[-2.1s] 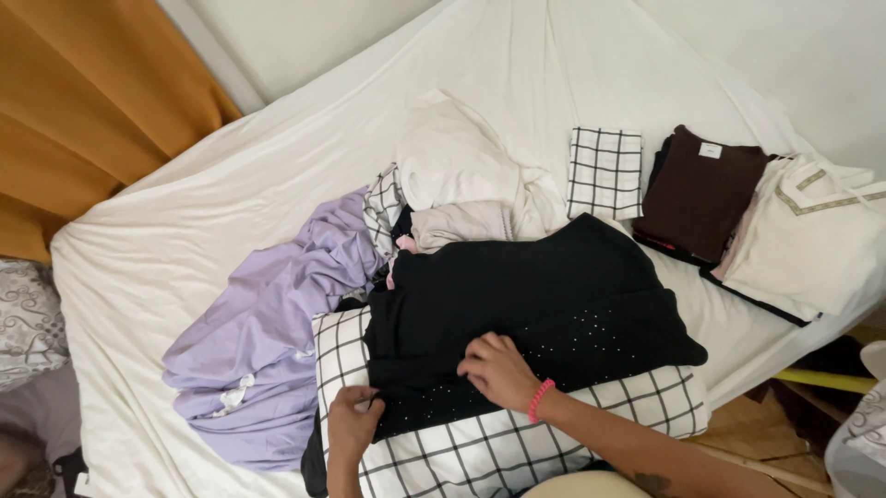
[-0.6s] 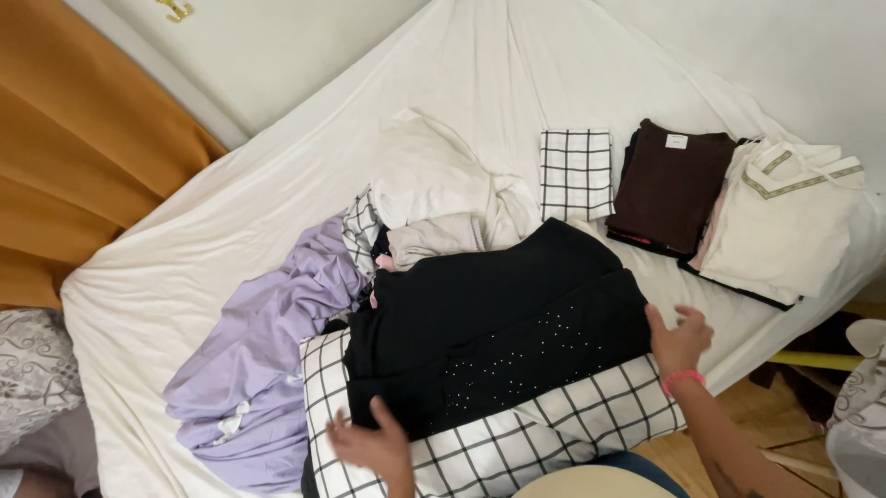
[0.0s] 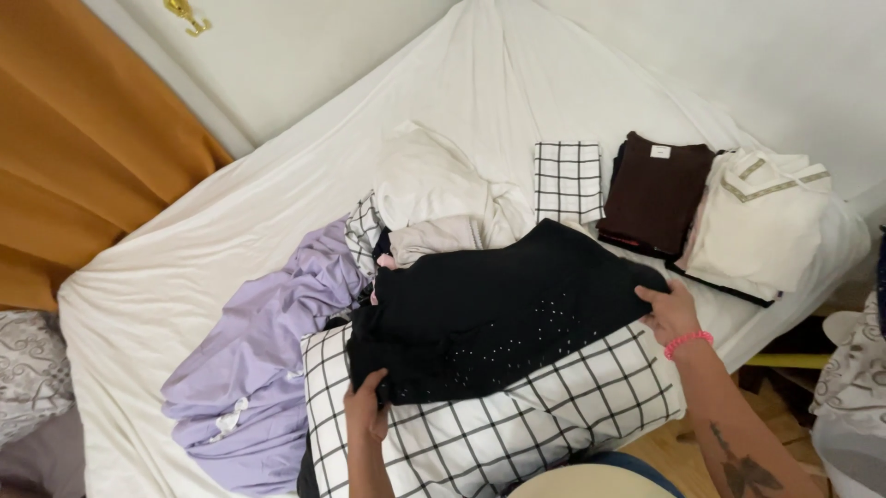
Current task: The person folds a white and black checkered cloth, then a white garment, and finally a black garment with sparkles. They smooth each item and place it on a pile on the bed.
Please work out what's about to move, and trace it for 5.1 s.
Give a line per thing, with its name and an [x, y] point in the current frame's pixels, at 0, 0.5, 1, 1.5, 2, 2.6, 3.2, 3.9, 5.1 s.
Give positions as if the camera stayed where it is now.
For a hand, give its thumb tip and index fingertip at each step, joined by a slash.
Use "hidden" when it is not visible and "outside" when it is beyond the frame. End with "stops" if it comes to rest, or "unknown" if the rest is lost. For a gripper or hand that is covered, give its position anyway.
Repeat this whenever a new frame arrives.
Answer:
black sparkly garment with white print: [501, 313] [507, 345] [504, 349] [511, 348] [508, 350] [508, 350] [509, 347] [520, 364] [512, 378]
left hand: [381, 374]/[379, 370] [398, 433]/[383, 426] [498, 362]/[482, 333] [424, 372]/[394, 354] [359, 347]/[346, 356] [354, 352]/[348, 358] [461, 297]/[452, 277] [369, 363]/[376, 348] [418, 370]/[414, 354]
right hand: [639, 289]/[648, 284] [673, 331]/[689, 326] [502, 370]/[496, 334] [584, 328]/[595, 294] [521, 313]/[527, 278] [560, 290]/[569, 266] [471, 295]/[468, 281] [624, 280]/[615, 272] [620, 297]/[599, 281]

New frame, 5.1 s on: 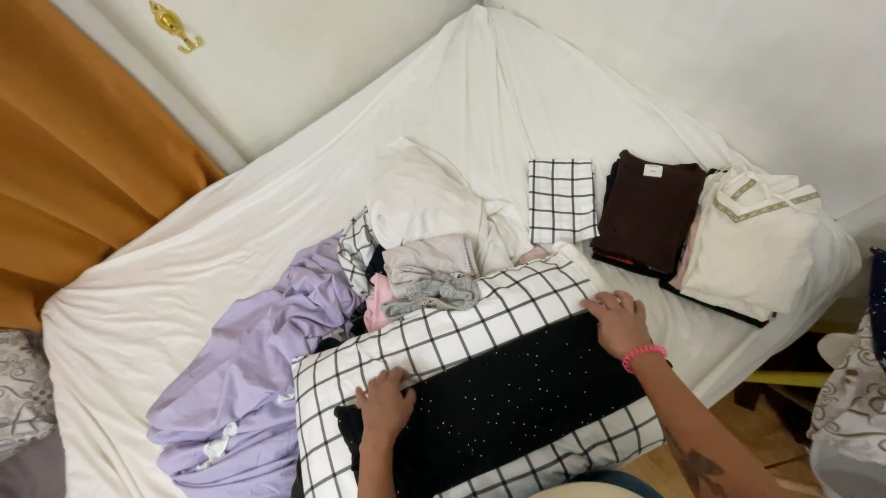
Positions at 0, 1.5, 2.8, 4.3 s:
black sparkly garment with white print: [501, 401] [515, 345] [515, 350] [484, 366]
left hand: [406, 394]/[402, 377] [397, 423]/[387, 399] [394, 367]/[390, 372] [381, 375]/[336, 372]
right hand: [608, 319]/[586, 302] [468, 406]/[463, 403] [454, 368]/[458, 358] [547, 341]/[560, 306]

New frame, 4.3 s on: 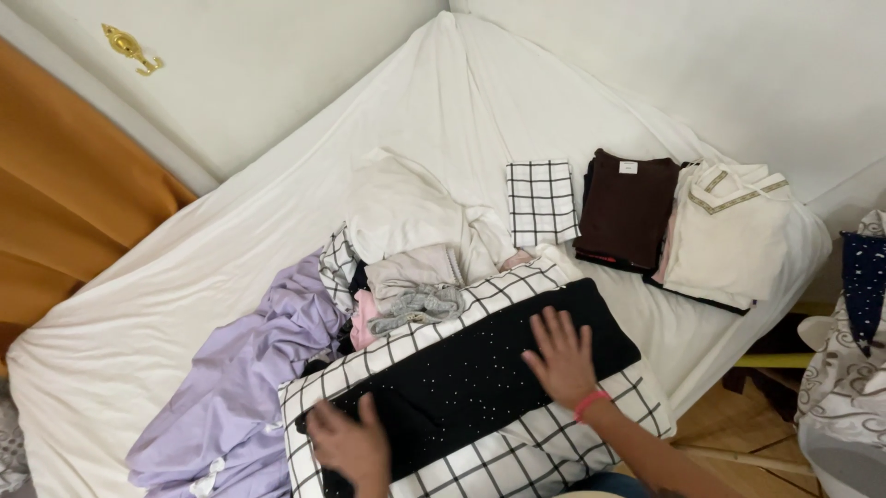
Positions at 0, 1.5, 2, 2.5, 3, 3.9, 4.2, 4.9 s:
black sparkly garment with white print: [473, 380] [467, 389] [439, 403] [438, 400] [431, 410] [505, 378] [486, 385] [468, 387]
left hand: [369, 398]/[323, 400] [556, 377]/[533, 352] [474, 352]/[507, 348] [516, 357]/[512, 349] [491, 371]/[488, 360] [567, 365]/[562, 352] [547, 363]/[542, 353] [415, 409]/[404, 390]
right hand: [535, 349]/[546, 313] [594, 328]/[603, 324] [538, 355]/[541, 336] [546, 361]/[546, 337] [534, 349]/[541, 333] [611, 329]/[618, 316] [571, 343]/[587, 313] [472, 397]/[470, 358]

